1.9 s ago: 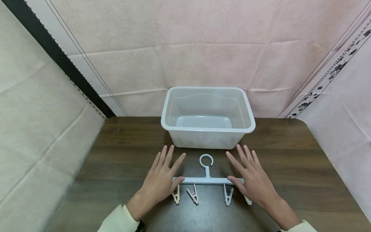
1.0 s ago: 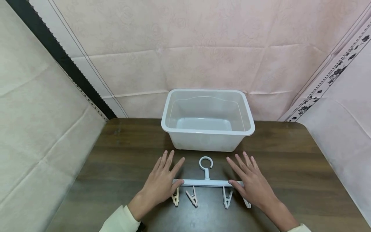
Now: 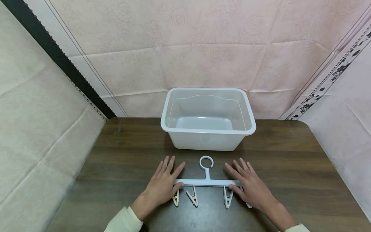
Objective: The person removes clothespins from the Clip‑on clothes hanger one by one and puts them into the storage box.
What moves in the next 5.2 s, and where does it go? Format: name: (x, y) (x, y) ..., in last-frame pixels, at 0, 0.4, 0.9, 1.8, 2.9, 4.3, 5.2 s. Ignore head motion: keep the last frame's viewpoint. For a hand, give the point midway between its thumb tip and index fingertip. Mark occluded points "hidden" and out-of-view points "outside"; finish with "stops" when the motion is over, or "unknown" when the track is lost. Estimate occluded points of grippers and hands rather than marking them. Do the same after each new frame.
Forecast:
white clip-on clothes hanger: (208, 182) (208, 182) (208, 181) (207, 184) (210, 170) (206, 167) (202, 166)
white clothespin: (249, 204) (249, 204) (249, 204) (247, 204) (246, 187) (244, 181) (241, 177)
left hand: (183, 173) (183, 178) (182, 181) (180, 183) (181, 169) stops
right hand: (226, 175) (225, 177) (226, 182) (227, 185) (233, 173) (232, 170) (228, 167)

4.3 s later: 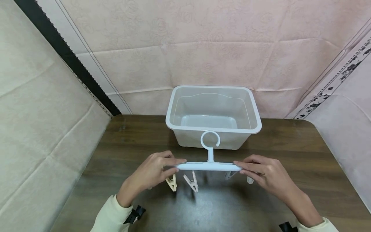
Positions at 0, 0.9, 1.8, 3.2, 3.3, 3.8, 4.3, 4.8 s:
white clip-on clothes hanger: (211, 166) (207, 164) (205, 165) (202, 159) (201, 159) (201, 159) (202, 159) (205, 158)
teal clothespin: hidden hidden hidden (272, 164) (274, 164) (277, 162) (279, 160) (281, 159)
white clothespin: (250, 180) (247, 176) (246, 173) (244, 165) (245, 165) (244, 165) (244, 164) (248, 164)
right hand: (237, 169) (233, 165) (246, 155) (265, 154) (266, 154) (269, 161) (271, 160) (275, 159)

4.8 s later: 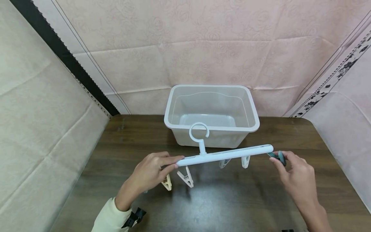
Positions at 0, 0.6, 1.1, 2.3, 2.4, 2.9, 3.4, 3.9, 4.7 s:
teal clothespin: (279, 157) (277, 157) (274, 158) (273, 163) (273, 163) (271, 155) (266, 146) (260, 136) (248, 119)
white clothespin: (245, 162) (244, 161) (242, 161) (238, 159) (237, 159) (238, 161) (238, 164) (238, 165) (235, 165)
right hand: (272, 157) (274, 156) (270, 157) (271, 161) (270, 162) (267, 154) (262, 144) (257, 135) (245, 118)

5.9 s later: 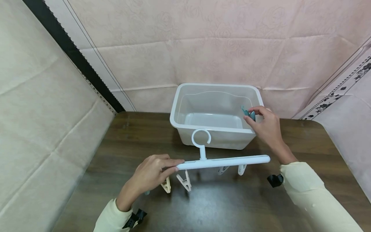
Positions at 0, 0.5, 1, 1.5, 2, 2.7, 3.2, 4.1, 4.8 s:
teal clothespin: (249, 114) (238, 120) (227, 126) stops
right hand: (245, 114) (246, 114) (246, 115) (249, 117) (257, 129) (252, 145) (254, 153) (256, 166) (250, 164)

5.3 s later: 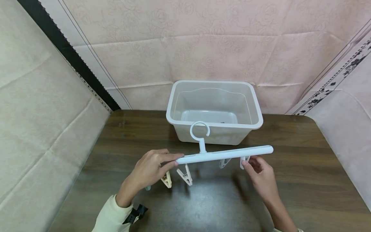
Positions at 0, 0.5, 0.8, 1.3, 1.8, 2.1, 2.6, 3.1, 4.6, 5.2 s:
white clothespin: (245, 162) (247, 163) (247, 163) (249, 162) (251, 163) (251, 163) (251, 163) (252, 164) (252, 161) (252, 160)
right hand: (242, 159) (244, 160) (242, 160) (242, 164) (246, 164) (247, 163) (249, 164) (250, 164) (253, 159) (252, 158)

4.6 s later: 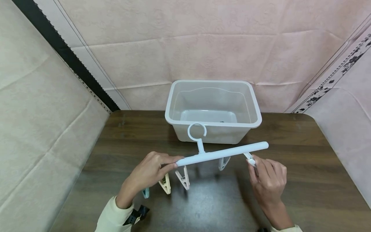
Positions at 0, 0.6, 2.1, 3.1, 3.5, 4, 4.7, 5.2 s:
white clothespin: (250, 160) (251, 159) (252, 153) (244, 115) (241, 113) (238, 113) hidden hidden
right hand: (252, 158) (251, 157) (257, 155) (245, 115) (242, 113) (239, 112) (239, 112) (246, 110)

